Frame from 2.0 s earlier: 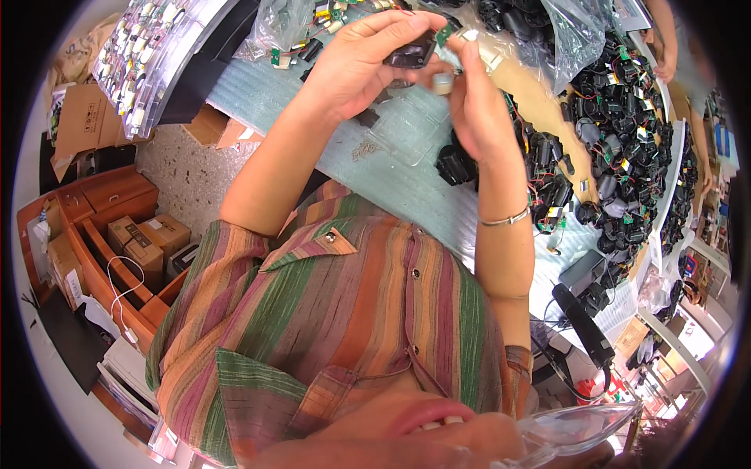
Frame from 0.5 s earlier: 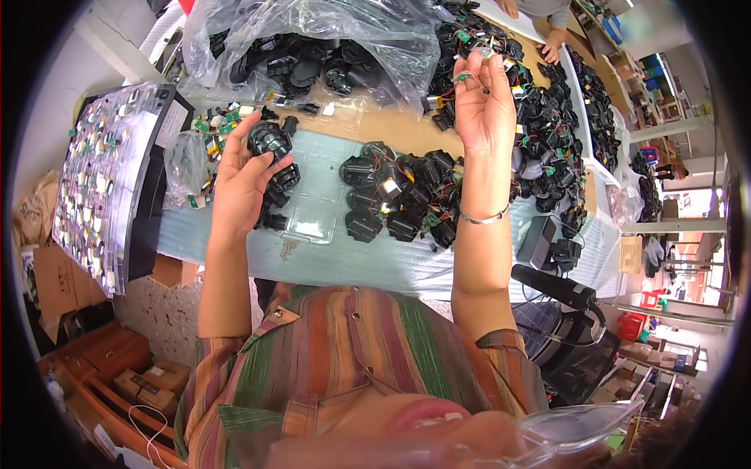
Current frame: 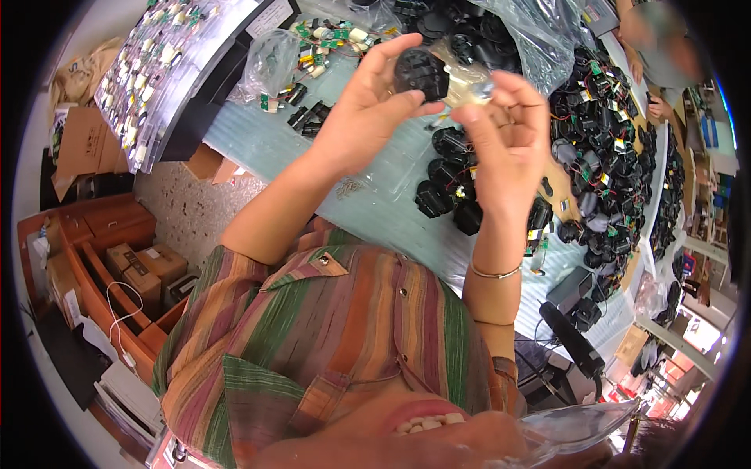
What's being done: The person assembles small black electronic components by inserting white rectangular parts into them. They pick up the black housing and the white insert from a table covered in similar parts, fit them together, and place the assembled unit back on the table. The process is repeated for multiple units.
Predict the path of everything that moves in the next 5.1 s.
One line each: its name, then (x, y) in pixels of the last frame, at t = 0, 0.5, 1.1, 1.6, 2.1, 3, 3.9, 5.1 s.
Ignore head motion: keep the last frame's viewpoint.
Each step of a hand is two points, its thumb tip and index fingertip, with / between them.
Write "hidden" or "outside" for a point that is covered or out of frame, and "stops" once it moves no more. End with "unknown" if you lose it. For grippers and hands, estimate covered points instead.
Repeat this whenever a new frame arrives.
round black plastic housing: (421, 74) (423, 85) (338, 70) hidden hidden (393, 62) (436, 95) (436, 92)
white motor with wired circuit board: (475, 89) (430, 95) (332, 70) hidden hidden (397, 61) (432, 98) hidden
small curved black cover: hidden hidden hidden (354, 130) (340, 130) (421, 79) (436, 105) (441, 98)
left hand: (419, 95)/(417, 37) (409, 94)/(423, 54) (319, 53)/(312, 18) (284, 43)/(273, 15) (280, 38)/(265, 12) (393, 66)/(398, 34) (418, 87)/(438, 71) (424, 93)/(434, 68)
right hand: (463, 109)/(497, 70) (429, 111)/(443, 88) (428, 127)/(432, 105) (381, 129)/(374, 105) (344, 119)/(335, 108) (416, 99)/(438, 71) (428, 114)/(446, 100) (426, 112)/(445, 81)

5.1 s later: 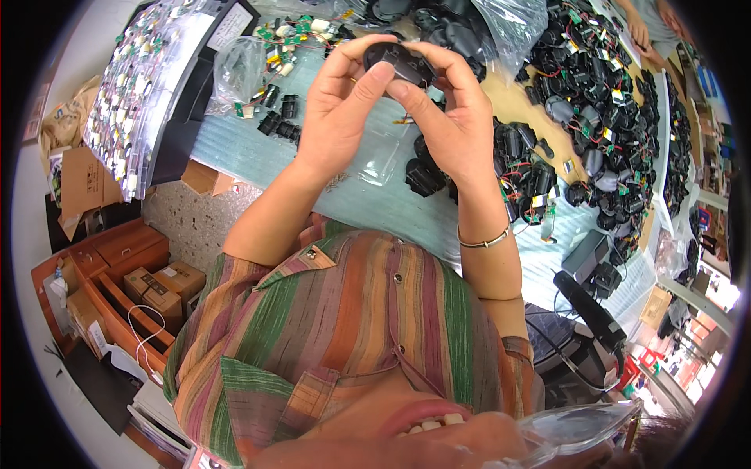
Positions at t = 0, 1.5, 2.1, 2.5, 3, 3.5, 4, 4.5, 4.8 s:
round black plastic housing: (397, 66) (577, 142) (544, 177) (518, 139) hidden hidden hidden hidden hidden
small curved black cover: (405, 72) (575, 147) hidden hidden hidden hidden hidden hidden hidden
round black plastic housing: hidden (454, 53) (406, 56) (378, 61) (345, 68) (284, 74) (264, 80) (273, 68) (269, 66)
round black plastic housing: hidden (479, 71) (479, 71) (465, 75) (438, 75) (414, 77) stops
left hand: (383, 69)/(391, 42) (434, 150)/(459, 118) (453, 83)/(471, 69) (448, 96)/(455, 79) (336, 68)/(346, 44) (273, 68)/(269, 49) (265, 76)/(257, 53) (262, 67)/(257, 44) (262, 63)/(257, 40)
right hand: (390, 89)/(407, 52) (582, 154)/(585, 130) (527, 185)/(545, 165) (517, 134)/(536, 101) (362, 100)/(354, 76) (340, 151)/(331, 134) (333, 148)/(324, 137) (618, 104)/(640, 103) (582, 101)/(593, 89)

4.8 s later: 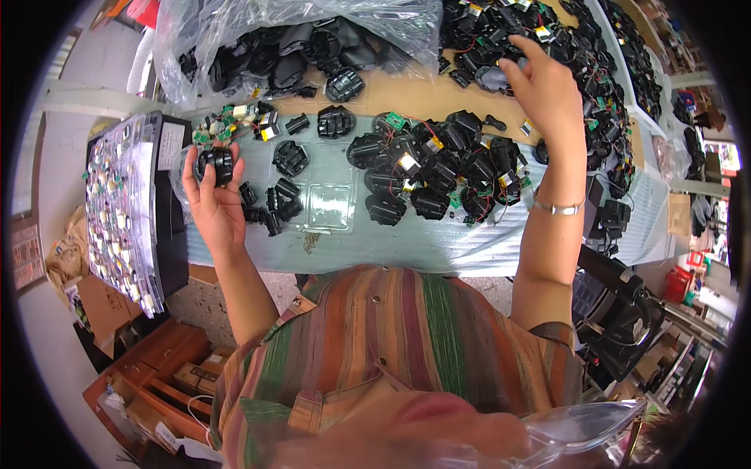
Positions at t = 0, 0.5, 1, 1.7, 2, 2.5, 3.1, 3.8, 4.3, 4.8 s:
round black plastic housing: (215, 166) (186, 193) (198, 207) (224, 175) (246, 220) (238, 218) (294, 128) (276, 143) (242, 146) (235, 153)
white motor with wired circuit board: hidden hidden hidden (238, 132) (270, 186) (308, 123) (302, 134) (282, 144) (239, 144) (248, 149)
left hand: (209, 167)/(196, 146) (179, 200)/(166, 175) (195, 208)/(180, 187) (220, 184)/(225, 146) (234, 231)/(241, 200) (232, 220)/(232, 184) (273, 139)/(276, 96) (284, 147)/(263, 115) (215, 144)/(215, 126) (206, 152)/(208, 133)
right hand: (507, 63)/(514, 44) (310, 151)/(292, 133) (248, 128)/(250, 121) (243, 138)/(242, 140) (271, 196)/(260, 194) (311, 138)/(305, 90) (313, 147)/(305, 119) (309, 160)/(302, 133) (323, 216)/(311, 210) (302, 205)/(296, 197)

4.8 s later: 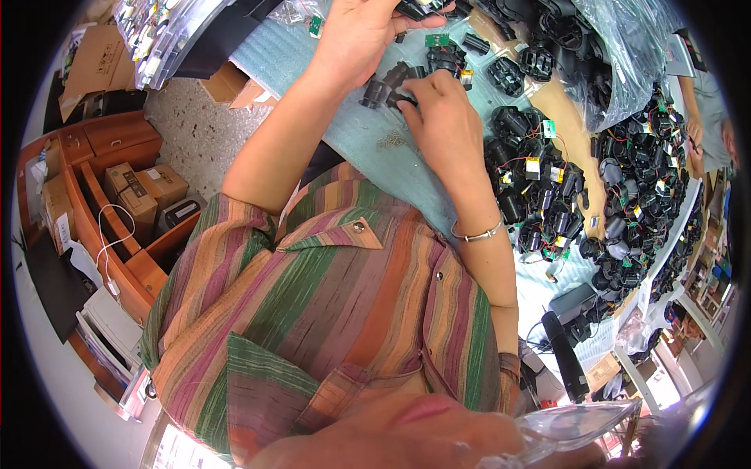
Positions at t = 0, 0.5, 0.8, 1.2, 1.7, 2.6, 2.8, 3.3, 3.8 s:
round black plastic housing: (422, 6) (451, 24) (512, 82) (503, 73) (513, 84) (517, 94) (514, 97) (535, 105) (580, 198)
white motor with wired circuit board: (449, 19) (458, 33) (512, 81) (505, 77) (519, 90) hidden hidden hidden hidden
small curved black cover: (401, 100) (490, 85) (527, 95) (510, 90) (517, 96) (531, 108) (525, 106) (543, 117) (584, 205)
left hand: outside (452, 34)/outside (497, 91)/(515, 44) (483, 82)/(500, 37) (495, 87)/(507, 46) (516, 103)/(533, 71) (510, 110)/(524, 74) (520, 117)/(538, 56) (491, 73)/(510, 40)
right hand: (411, 106)/(413, 95) (489, 94)/(500, 81) (517, 106)/(542, 100) (493, 105)/(523, 94) (506, 113)/(537, 112) (504, 116)/(546, 108) (504, 117)/(544, 95) (523, 125)/(572, 108) (578, 207)/(594, 205)

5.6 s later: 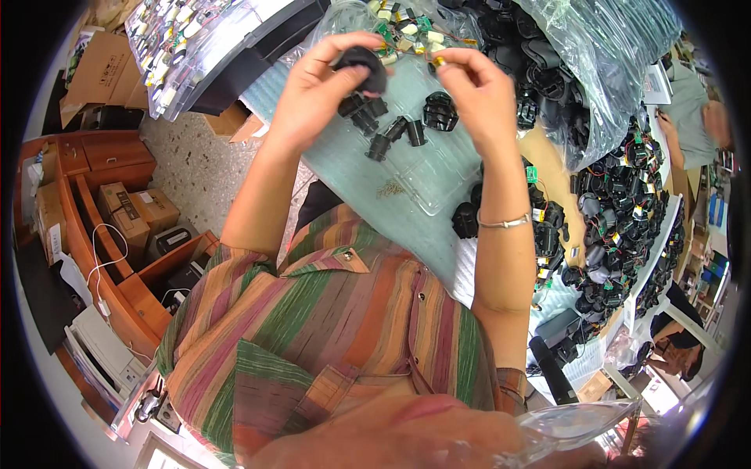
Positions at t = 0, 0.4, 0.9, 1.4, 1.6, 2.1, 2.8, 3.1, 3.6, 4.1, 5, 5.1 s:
round black plastic housing: (361, 70) (456, 80) (427, 81) (500, 140) (499, 138) (494, 139) (462, 100) (465, 72) (446, 70) (422, 60) (455, 97) (461, 93)
white motor with wired circuit board: (427, 56) (438, 160) (519, 160) (500, 151) (505, 156) (495, 147) (459, 100) (466, 66) (448, 65) (429, 60) (452, 92) (457, 89)
small curved black cover: (415, 132) (415, 132) (415, 132) (415, 132) (415, 132) (415, 132) (415, 132) (415, 132) (415, 132) (419, 139) (449, 126) (462, 133)
left hand: (362, 71)/(379, 45) (442, 76)/(477, 56) (432, 78)/(446, 55) (487, 139)/(505, 114) (482, 135)/(498, 109) (480, 145)/(494, 114) (455, 90)/(460, 66) (448, 56)/(448, 23) (432, 55)/(428, 23) (420, 55)/(412, 22) (440, 99)/(446, 62) (446, 93)/(451, 59)
right hand: (438, 72)/(437, 59) (500, 93)/(451, 73) (512, 156)/(526, 132) (488, 157)/(513, 141) (491, 158)/(519, 153) (485, 157)/(510, 151) (500, 164)/(518, 157) (434, 170)/(438, 156) (418, 161)/(421, 141) (420, 155)/(430, 129) (436, 147)/(460, 119) (449, 147)/(467, 134)

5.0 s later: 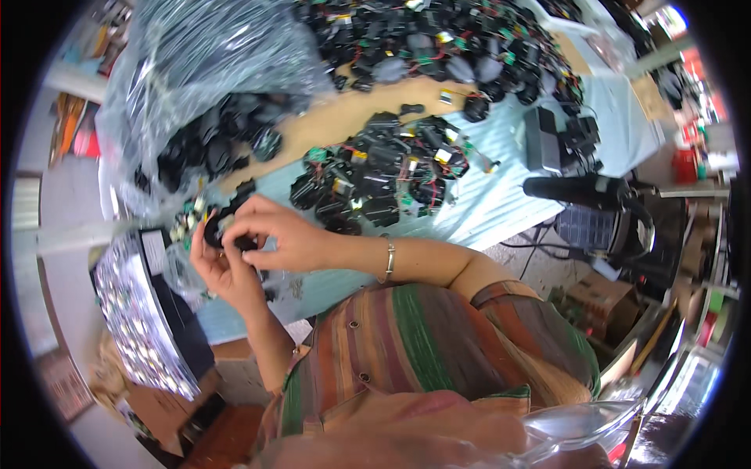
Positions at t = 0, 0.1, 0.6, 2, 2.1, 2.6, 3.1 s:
round black plastic housing: (225, 229) (225, 220) (238, 217) (254, 216) (251, 222) (258, 224) (263, 218)
small curved black cover: (244, 240) (251, 232) (248, 223) (260, 213) (257, 219) (264, 223) (268, 216)
left hand: (228, 236)/(203, 223) (227, 228)/(204, 216) (221, 223)/(214, 205) (257, 223)/(239, 203) (252, 228)/(237, 208) (233, 234)/(241, 209) (248, 234)/(244, 213)
right hand: (253, 260)/(233, 239) (252, 254)/(245, 236) (252, 238)/(238, 217) (271, 222)/(256, 197) (267, 231)/(252, 204) (268, 247)/(248, 194) (262, 237)/(258, 200)

